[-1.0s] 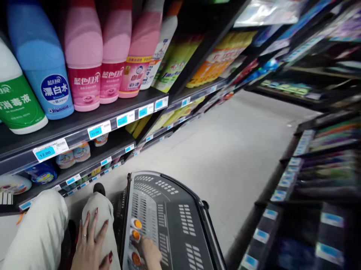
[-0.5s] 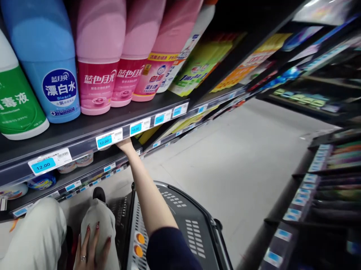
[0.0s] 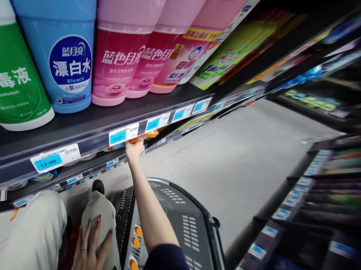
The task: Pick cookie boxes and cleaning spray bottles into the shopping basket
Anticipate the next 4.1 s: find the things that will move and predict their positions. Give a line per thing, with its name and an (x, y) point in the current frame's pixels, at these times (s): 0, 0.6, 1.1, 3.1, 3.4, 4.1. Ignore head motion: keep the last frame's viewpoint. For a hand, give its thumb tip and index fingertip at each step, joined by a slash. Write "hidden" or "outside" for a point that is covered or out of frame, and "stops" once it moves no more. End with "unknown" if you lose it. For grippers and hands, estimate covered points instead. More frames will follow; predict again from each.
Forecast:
blue and orange spray bottle: (138, 138) outside outside hidden outside outside
left hand: (111, 256)/(110, 230) outside outside unknown
right hand: (125, 135)/(131, 134) (135, 268)/outside outside outside outside outside

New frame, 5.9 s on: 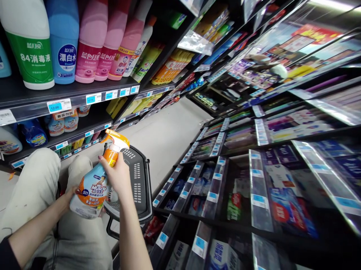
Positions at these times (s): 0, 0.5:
blue and orange spray bottle: (97, 182) (115, 204)
left hand: (83, 189)/(93, 197) (98, 183)/(102, 185)
right hand: (103, 155)/(112, 161) (138, 183)/(152, 181)

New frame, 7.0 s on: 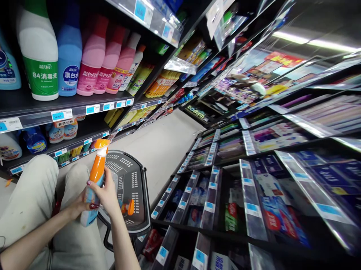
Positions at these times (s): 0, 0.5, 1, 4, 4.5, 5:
blue and orange spray bottle: (95, 184) (106, 191) (106, 193) hidden hidden (126, 192)
blue and orange spray bottle: (81, 119) (81, 119) (81, 119) hidden hidden (111, 128)
left hand: (94, 204)/(102, 189) (96, 206)/(100, 189) (95, 215)/(104, 209) unknown
right hand: (91, 178)/(99, 168) (114, 180)/(106, 167) (121, 178)/(102, 168) unknown

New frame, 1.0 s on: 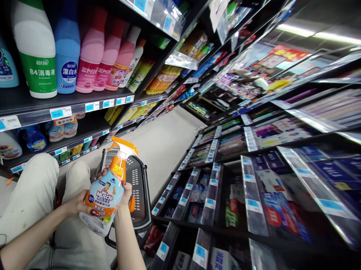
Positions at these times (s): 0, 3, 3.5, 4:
blue and orange spray bottle: (107, 191) hidden hidden (127, 189)
blue and orange spray bottle: (80, 116) hidden hidden (111, 126)

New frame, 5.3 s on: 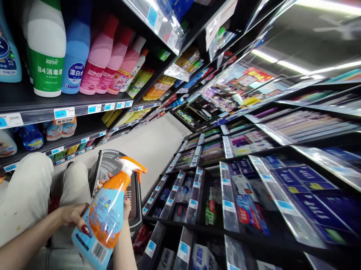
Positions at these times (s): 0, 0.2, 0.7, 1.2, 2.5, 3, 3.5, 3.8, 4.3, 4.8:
blue and orange spray bottle: (107, 215) (104, 201) (105, 197) (84, 193) (92, 189) (98, 192) (112, 207) (111, 208) (107, 191) (112, 198)
left hand: (88, 233)/(103, 224) (97, 220)/(104, 213) (97, 204)/(101, 201) unknown
right hand: (121, 192)/(108, 179) (116, 184)/(104, 175) (113, 180)/(105, 174) (91, 177)/(97, 172) (100, 177)/(96, 172) (104, 178)/(102, 177) (113, 173)/(102, 173) (110, 172)/(103, 170) (122, 174)/(113, 169) (142, 185)/(144, 181)

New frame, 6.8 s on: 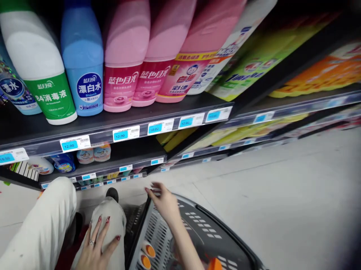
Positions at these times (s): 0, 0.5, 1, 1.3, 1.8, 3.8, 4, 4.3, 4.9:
wrapped twin pack of spray bottles: (94, 154) (95, 159) (107, 174) (139, 230) (123, 250) outside outside outside outside
left hand: (118, 268)/(120, 235) (108, 249)/(110, 228) (92, 229)/(84, 204) (76, 244)/(85, 205) unknown
right hand: (146, 187)/(150, 185) (93, 137)/(96, 137) (88, 176)/(98, 171) (121, 239)/(138, 224) outside/(143, 260) unknown

